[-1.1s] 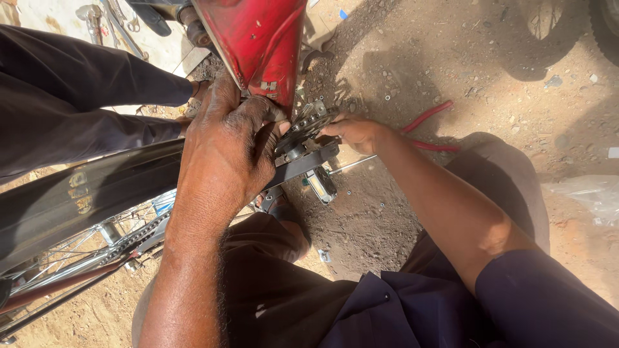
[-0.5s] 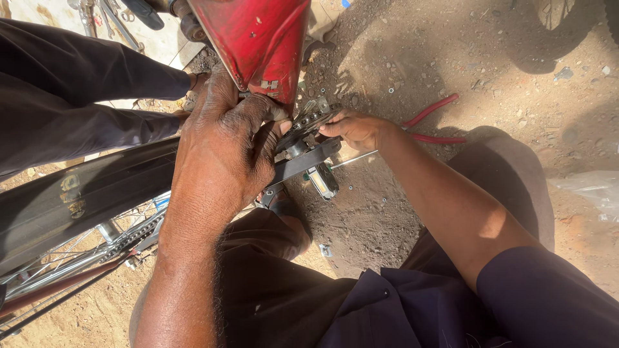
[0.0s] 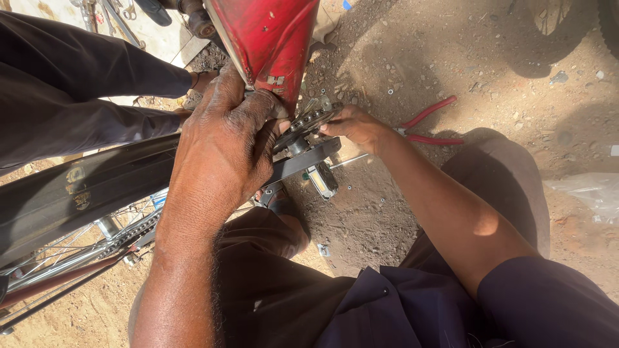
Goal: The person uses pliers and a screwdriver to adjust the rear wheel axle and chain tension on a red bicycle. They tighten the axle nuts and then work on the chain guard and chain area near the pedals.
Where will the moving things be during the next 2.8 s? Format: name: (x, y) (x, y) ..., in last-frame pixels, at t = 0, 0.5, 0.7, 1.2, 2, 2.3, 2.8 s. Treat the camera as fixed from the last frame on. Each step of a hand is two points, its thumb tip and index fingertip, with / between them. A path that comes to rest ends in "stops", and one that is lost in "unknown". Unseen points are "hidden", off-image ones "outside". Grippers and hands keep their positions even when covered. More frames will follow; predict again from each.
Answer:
dark grey chain guard: (295, 163) (298, 162) (306, 153) (297, 163) (295, 179) (292, 169) (285, 171)
left hand: (281, 137)/(276, 105) (273, 176)/(282, 155) (279, 185)/(295, 154) (283, 196)/(283, 193) (272, 225)/(280, 180) (246, 230)/(256, 188) (244, 219)/(250, 181)
right hand: (326, 128)/(328, 126) (341, 151)/(331, 133) (341, 152)/(332, 133) (344, 148)/(340, 136) (325, 146)/(328, 136) (330, 146)/(328, 138) (320, 145)/(320, 133)

